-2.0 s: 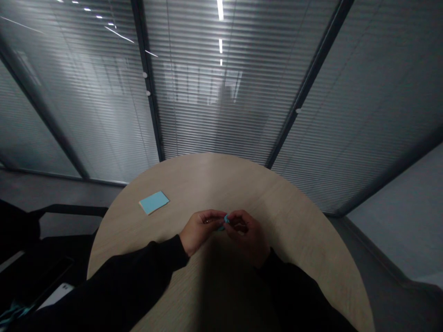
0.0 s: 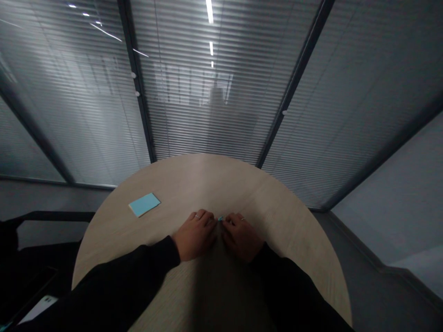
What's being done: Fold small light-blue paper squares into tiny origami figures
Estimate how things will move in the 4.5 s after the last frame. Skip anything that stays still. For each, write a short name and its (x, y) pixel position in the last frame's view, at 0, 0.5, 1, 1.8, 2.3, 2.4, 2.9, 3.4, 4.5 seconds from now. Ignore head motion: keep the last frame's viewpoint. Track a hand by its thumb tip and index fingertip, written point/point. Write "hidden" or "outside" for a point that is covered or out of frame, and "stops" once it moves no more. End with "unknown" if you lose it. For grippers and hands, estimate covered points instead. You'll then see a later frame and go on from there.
tiny light-blue origami figure: (220, 219) (223, 214) (222, 215) (219, 218) (220, 218) (219, 218) (222, 216) (221, 213) (230, 206)
left hand: (217, 235)/(220, 223) (219, 223)/(225, 210) (222, 214)/(230, 206) (220, 213)/(222, 214) (221, 210)/(223, 213) (222, 210)/(223, 213) (223, 209)/(222, 212) (221, 208)/(223, 206) (226, 207)/(225, 211)
right hand: (224, 231)/(221, 228) (225, 225)/(226, 220) (224, 216)/(224, 218) (223, 216)/(223, 220) (224, 216)/(224, 217) (224, 214)/(224, 216) (227, 211)/(225, 212) (227, 217)/(224, 216) (235, 209)/(232, 211)

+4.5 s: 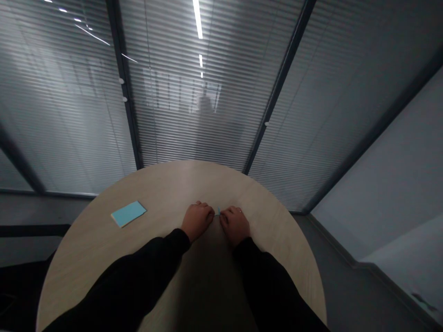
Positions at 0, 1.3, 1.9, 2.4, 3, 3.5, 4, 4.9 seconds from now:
tiny light-blue origami figure: (218, 212) (206, 189) (215, 188) (216, 188) (226, 189) (226, 189) (230, 189) (231, 189)
left hand: (213, 214)/(213, 217) (189, 215)/(195, 214) (190, 215)/(196, 214) (189, 215)/(196, 214) (189, 215)/(196, 214) (189, 215)/(196, 214) (189, 215)/(196, 214) (181, 213)/(186, 213)
right hand: (222, 215)/(220, 217) (209, 193)/(208, 191) (210, 195)/(212, 190) (207, 194)/(211, 191) (217, 195)/(224, 190) (217, 195)/(224, 190) (220, 194)/(226, 188) (224, 193)/(227, 193)

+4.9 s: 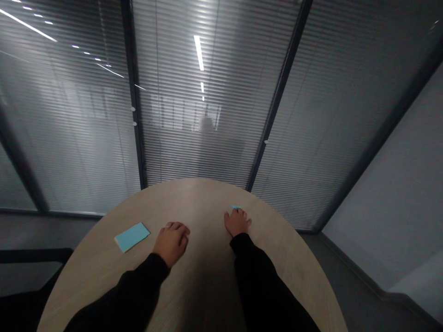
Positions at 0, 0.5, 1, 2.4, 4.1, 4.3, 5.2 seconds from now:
flat light-blue paper square: (132, 237) (132, 237) (132, 237) (132, 237) (132, 237) (130, 229) (169, 235)
left hand: (185, 235)/(190, 235) (185, 235)/(189, 235) (185, 235)/(189, 235) (185, 236)/(190, 235) (149, 239)/(152, 238) (143, 237)/(144, 240) (174, 235)/(173, 238)
right hand: (228, 212)/(231, 211) (235, 213)/(235, 208) (233, 214)/(239, 208) (236, 216)/(235, 213) (221, 219)/(219, 216) (208, 232)/(204, 231) (207, 273)/(201, 263)

